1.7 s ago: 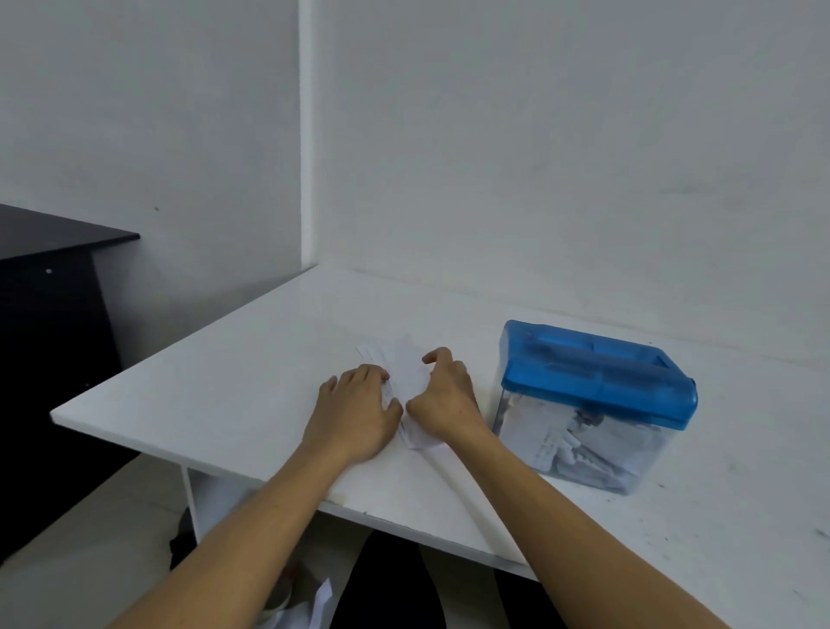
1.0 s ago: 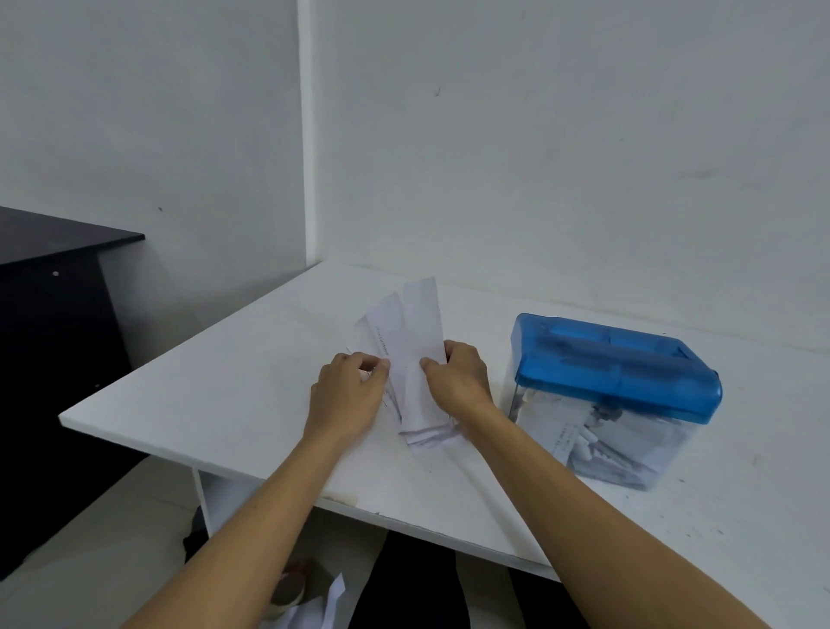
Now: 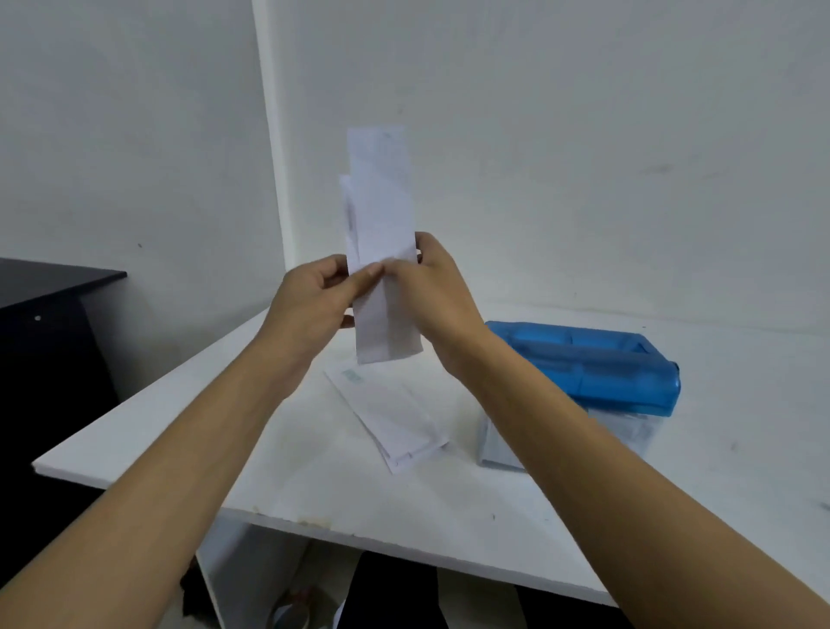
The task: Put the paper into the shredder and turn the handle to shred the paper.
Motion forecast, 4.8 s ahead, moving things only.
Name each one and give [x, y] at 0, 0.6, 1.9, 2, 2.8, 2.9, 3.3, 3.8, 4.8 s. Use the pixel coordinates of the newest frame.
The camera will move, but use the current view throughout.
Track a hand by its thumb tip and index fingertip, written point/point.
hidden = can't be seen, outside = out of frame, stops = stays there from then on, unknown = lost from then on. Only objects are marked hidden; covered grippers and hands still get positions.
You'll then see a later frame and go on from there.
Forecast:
plain white paper strips: [383, 244] [692, 134] [657, 286] [655, 287] [665, 296] [667, 298] [652, 305] [631, 315] [669, 294]
left hand: [375, 264]/[383, 265] [550, 194]/[549, 195] [528, 323]/[534, 314] [524, 327]/[528, 315] [531, 318]/[532, 310] [538, 318]/[536, 312] [533, 316]/[538, 319] [530, 317]/[528, 318] [589, 344]/[534, 312]
right hand: [390, 264]/[389, 244] [562, 282]/[550, 244] [558, 329]/[560, 296] [556, 328]/[558, 297] [572, 320]/[576, 328] [572, 320]/[576, 327] [678, 339]/[645, 304] [604, 441]/[686, 346] [659, 332]/[681, 339]

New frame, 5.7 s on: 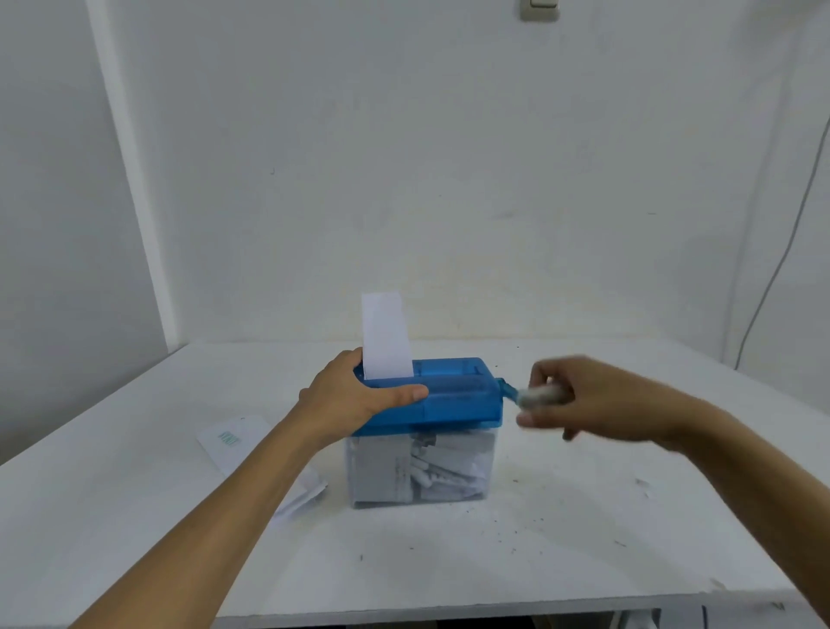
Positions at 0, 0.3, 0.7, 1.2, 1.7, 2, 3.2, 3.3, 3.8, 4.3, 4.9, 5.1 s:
white paper strips with green stamp: [240, 447] [240, 447] [240, 447] [240, 447] [240, 447] [240, 447] [240, 447] [240, 447] [240, 447] [240, 447] [240, 447] [216, 470]
left hand: [432, 385]/[395, 355] [426, 387]/[388, 354] [433, 382]/[392, 355] [434, 385]/[393, 354] [434, 384]/[397, 354] [432, 384]/[393, 359] [429, 387]/[397, 362] [430, 387]/[398, 362] [416, 368]/[396, 356] [250, 412]/[256, 403] [227, 479]/[230, 451] [227, 480]/[225, 447]
right hand: [511, 415]/[531, 415] [488, 323]/[499, 320] [494, 411]/[495, 448] [512, 364]/[518, 383] [490, 403]/[487, 428] [510, 403]/[529, 459] [523, 378]/[515, 394] [512, 337]/[512, 351] [479, 371]/[487, 379] [337, 322]/[338, 325] [247, 473]/[281, 457] [256, 474]/[277, 436]

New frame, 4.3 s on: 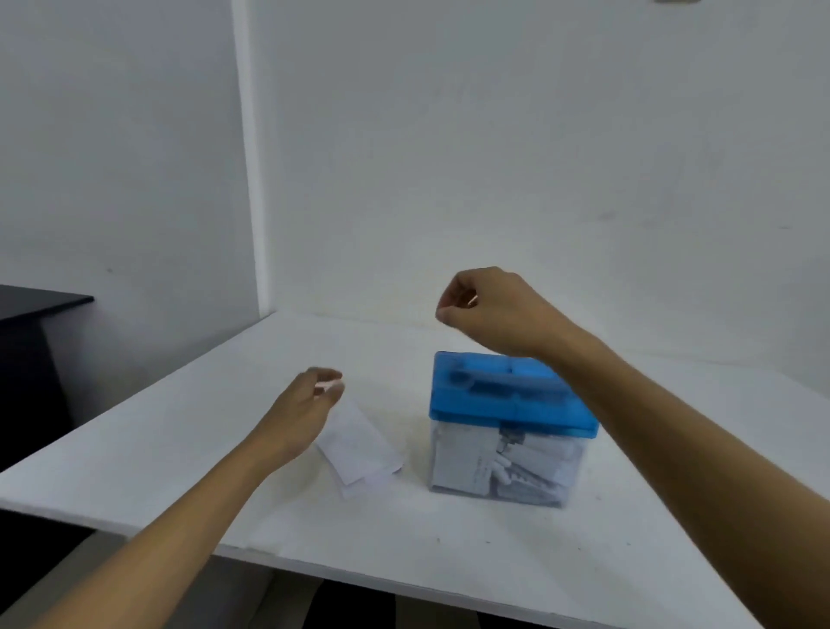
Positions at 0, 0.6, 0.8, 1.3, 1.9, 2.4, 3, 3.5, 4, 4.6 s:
white paper strips with green stamp: [350, 438] [350, 438] [316, 429] [323, 415] [323, 422] [323, 432] [333, 428] [331, 425] [323, 417] [335, 440]
left hand: [340, 381]/[345, 374] [313, 440]/[316, 415] [313, 440]/[311, 410] [309, 423]/[307, 417] [307, 420]/[303, 431] [299, 425]/[298, 444] [308, 416]/[310, 428] [302, 416]/[307, 425] [305, 416]/[316, 421] [301, 432]/[282, 416]
right hand: [438, 307]/[438, 311] [331, 438]/[359, 429] [338, 440]/[357, 408] [356, 420]/[354, 412] [358, 423]/[360, 401] [359, 426]/[359, 399] [357, 421]/[357, 413] [360, 424]/[364, 407] [348, 429]/[351, 407] [362, 415]/[361, 399]

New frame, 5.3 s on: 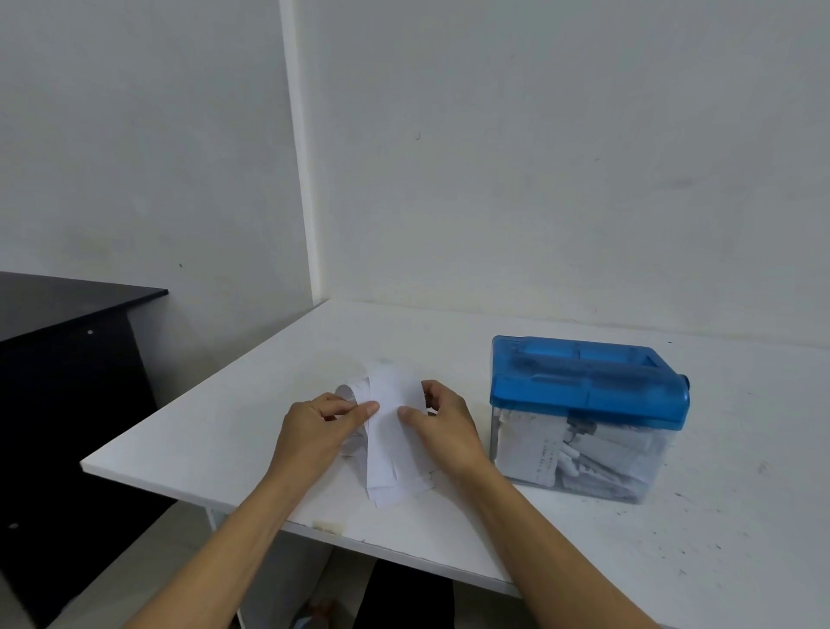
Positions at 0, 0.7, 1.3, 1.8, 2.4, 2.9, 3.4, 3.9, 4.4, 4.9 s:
white paper strips with green stamp: [394, 425] [402, 362] [613, 221] [724, 283] [713, 318] [723, 325] [721, 331] [731, 350] stops
left hand: [373, 404]/[370, 417] [389, 366]/[381, 397] [535, 247]/[533, 229] [614, 306]/[610, 279] [600, 344]/[598, 327] [604, 348]/[600, 336] [609, 348]/[603, 336] [651, 384]/[588, 361] [654, 391]/[601, 358] [659, 397]/[603, 372]
right hand: [402, 401]/[411, 382] [410, 353]/[408, 324] [566, 262]/[558, 229] [635, 308]/[637, 276] [685, 381]/[668, 322] [621, 429]/[683, 342] [616, 430]/[634, 363] [663, 461]/[664, 402] [712, 415]/[726, 428] [632, 325]/[668, 339]

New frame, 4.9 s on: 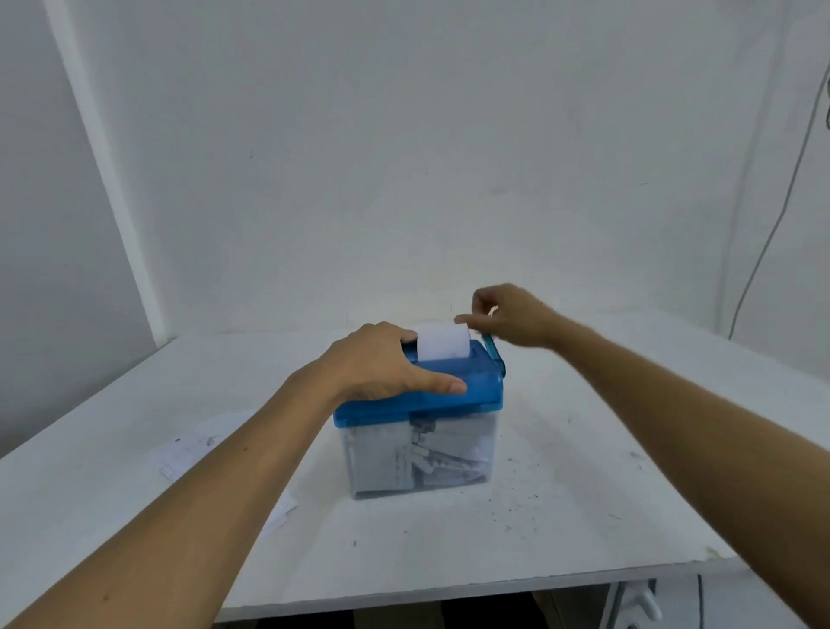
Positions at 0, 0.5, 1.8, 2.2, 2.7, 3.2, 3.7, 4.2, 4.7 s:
left hand: [467, 382]/[433, 368] [472, 379]/[437, 354] [473, 380]/[436, 345] [472, 383]/[440, 346] [474, 383]/[438, 361] [472, 386]/[436, 343] stops
right hand: [456, 321]/[484, 328] [504, 397]/[517, 422] [510, 390]/[529, 432] [480, 302]/[505, 331] [499, 384]/[507, 424] [480, 304]/[501, 323] [498, 396]/[497, 425] [508, 362]/[519, 371] [481, 340]/[483, 329]

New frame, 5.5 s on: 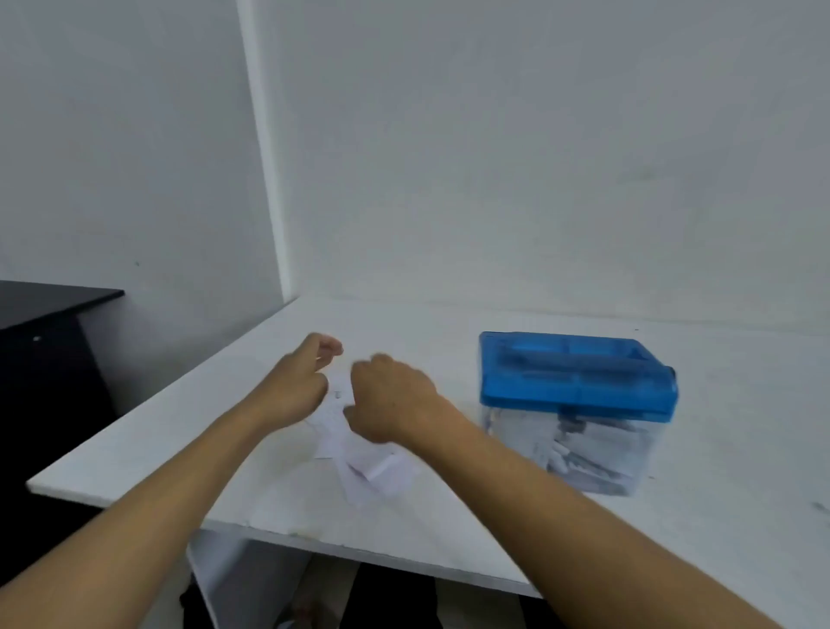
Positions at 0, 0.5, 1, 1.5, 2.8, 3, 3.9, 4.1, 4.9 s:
white paper strips with handwriting: [372, 458] [345, 416] [363, 407] [344, 387] [402, 199] [514, 182] [609, 321] [614, 324] [615, 333]
left hand: [304, 381]/[338, 350] [306, 418]/[311, 387] [330, 404]/[324, 394] [334, 402]/[345, 408] [391, 230]/[414, 228] [496, 253]/[506, 249] [588, 340]/[579, 336] [595, 342]/[586, 337] [592, 344]/[583, 345]
right hand: [351, 403]/[359, 380] [362, 432]/[372, 412] [379, 409]/[384, 376] [364, 399]/[355, 388] [411, 272]/[412, 236] [512, 248]/[513, 218] [598, 335]/[604, 305] [601, 337]/[606, 304] [604, 442]/[637, 356]

